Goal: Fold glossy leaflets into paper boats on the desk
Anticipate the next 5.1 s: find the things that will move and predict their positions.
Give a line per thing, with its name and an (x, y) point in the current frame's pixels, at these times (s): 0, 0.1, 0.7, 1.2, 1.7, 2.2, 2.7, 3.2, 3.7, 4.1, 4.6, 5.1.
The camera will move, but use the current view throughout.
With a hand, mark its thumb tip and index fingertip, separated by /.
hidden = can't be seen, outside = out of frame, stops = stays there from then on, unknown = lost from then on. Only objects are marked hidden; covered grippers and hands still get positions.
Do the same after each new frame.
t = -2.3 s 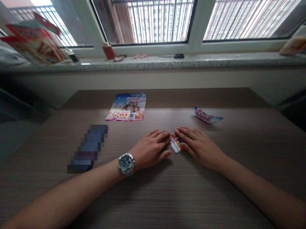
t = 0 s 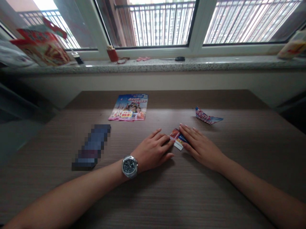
small folded glossy leaflet: (178, 139) (178, 138) (178, 142) (177, 141) (178, 141) (178, 141) (177, 139) (174, 135) (174, 137) (174, 137) (175, 140) (175, 145)
left hand: (174, 155)/(176, 142) (174, 156)/(177, 141) (173, 156)/(178, 141) (175, 157)/(178, 139) (175, 157)/(177, 138) (175, 156)/(177, 138) (174, 154)/(176, 138) (173, 152)/(174, 136) (173, 154)/(176, 140) (174, 156)/(176, 142) (173, 154)/(177, 143) (173, 154)/(178, 148)
right hand: (183, 145)/(179, 128) (182, 146)/(177, 129) (182, 150)/(174, 135) (179, 154)/(173, 135) (179, 153)/(176, 133) (180, 150)/(177, 132) (181, 149)/(176, 134) (182, 150)/(174, 137) (184, 149)/(175, 139) (183, 150)/(175, 137) (184, 150)/(174, 140) (183, 153)/(175, 147)

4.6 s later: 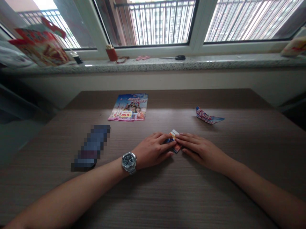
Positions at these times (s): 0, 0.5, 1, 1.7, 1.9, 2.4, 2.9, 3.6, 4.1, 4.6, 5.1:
small folded glossy leaflet: (175, 141) (175, 145) (176, 146) (176, 147) stops
left hand: (173, 154)/(177, 144) (174, 154)/(178, 149) (175, 155)/(177, 148) (172, 148)/(173, 149) (172, 149)/(173, 147) (170, 145)/(170, 142) (172, 147)/(174, 143) (172, 149)/(176, 145) (171, 144)/(174, 138) (172, 142)/(175, 138) (173, 143)/(176, 140)
right hand: (184, 151)/(174, 141) (184, 154)/(175, 148) (185, 152)/(178, 149) (184, 149)/(178, 148) (183, 148)/(179, 148) (181, 143)/(178, 141) (180, 142)/(176, 141) (179, 143)/(175, 139) (180, 143)/(181, 139) (181, 143)/(180, 142) (182, 142)/(182, 146)

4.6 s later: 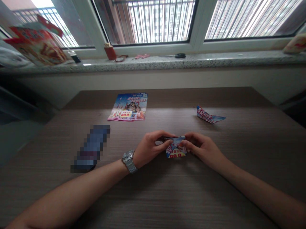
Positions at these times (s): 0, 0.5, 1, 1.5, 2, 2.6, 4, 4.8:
left hand: (173, 142)/(175, 138) (174, 143)/(176, 140) (175, 141)/(174, 138) (173, 139)/(173, 141) (174, 141)/(174, 142) (175, 142)/(174, 143) (175, 145)/(175, 147) (176, 146)/(173, 147)
right hand: (181, 143)/(181, 142) (182, 142)/(182, 145) (185, 140)/(184, 145) (186, 140)/(185, 145) (185, 141)/(185, 145) (185, 142)/(184, 146) (183, 145)/(183, 148) (183, 145)/(181, 147)

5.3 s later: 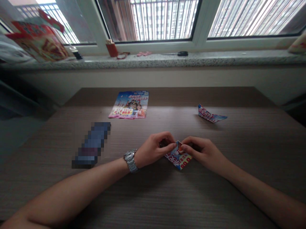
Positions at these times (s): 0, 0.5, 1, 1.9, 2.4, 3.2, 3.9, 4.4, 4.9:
small folded glossy leaflet: (179, 155) (178, 152) (179, 149) (180, 148) (179, 147) (179, 147) (181, 149) (178, 148) (171, 149)
left hand: (178, 146)/(175, 148) (177, 145)/(174, 145) (174, 141)/(174, 140) (174, 140)/(173, 139) (173, 139)/(172, 138) (173, 139)/(173, 138) (175, 142)/(174, 141) (172, 139)/(174, 139) (170, 138)/(171, 139)
right hand: (181, 147)/(180, 151) (182, 146)/(181, 148) (184, 144)/(181, 143) (187, 139)/(186, 146) (192, 135)/(186, 143) (188, 138)/(186, 145) (184, 144)/(182, 149) (185, 143)/(181, 146) (182, 150)/(174, 143)

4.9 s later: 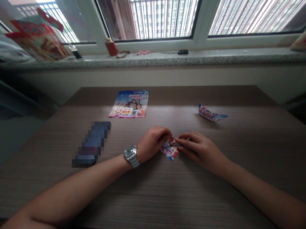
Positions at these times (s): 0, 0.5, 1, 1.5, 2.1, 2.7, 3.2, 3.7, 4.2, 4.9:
small folded glossy leaflet: (171, 148) (169, 150) (174, 141) (175, 139) (176, 139) (179, 140) (179, 140) (180, 143) (177, 144) (179, 147)
left hand: (170, 137)/(171, 138) (169, 136)/(170, 137) (174, 142)/(176, 138) (174, 149)/(178, 137) (173, 149)/(178, 135) (176, 152)/(181, 138) (177, 153)/(183, 139) (177, 153)/(184, 143) (172, 138)/(174, 136) (174, 139)/(175, 138)
right hand: (182, 149)/(174, 142) (180, 155)/(170, 145) (184, 149)/(174, 137) (184, 150)/(174, 137) (191, 145)/(179, 137) (188, 141)/(181, 134) (184, 140)/(180, 129) (186, 138)/(184, 133) (185, 141)/(185, 137) (182, 146)/(183, 143)

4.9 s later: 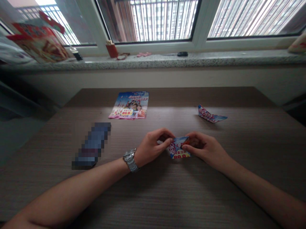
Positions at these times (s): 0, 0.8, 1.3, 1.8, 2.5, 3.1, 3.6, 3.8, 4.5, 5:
small folded glossy leaflet: (179, 148) (179, 149) (177, 145) (177, 152) (176, 149) (183, 142) (183, 141) (180, 138) (179, 141) (177, 142)
left hand: (174, 140)/(175, 139) (177, 145)/(175, 142) (175, 142)/(172, 139) (176, 144)/(178, 138) (174, 140)/(173, 138) (173, 147)/(180, 136) (173, 144)/(180, 141) (171, 141)/(175, 139) (172, 140)/(174, 138) (169, 140)/(173, 138)
right hand: (182, 147)/(183, 144) (181, 149)/(181, 146) (183, 146)/(182, 141) (183, 150)/(179, 147) (185, 144)/(185, 150) (191, 135)/(191, 143) (190, 136)/(189, 146) (191, 136)/(190, 145) (186, 142)/(184, 141) (187, 142)/(184, 142)

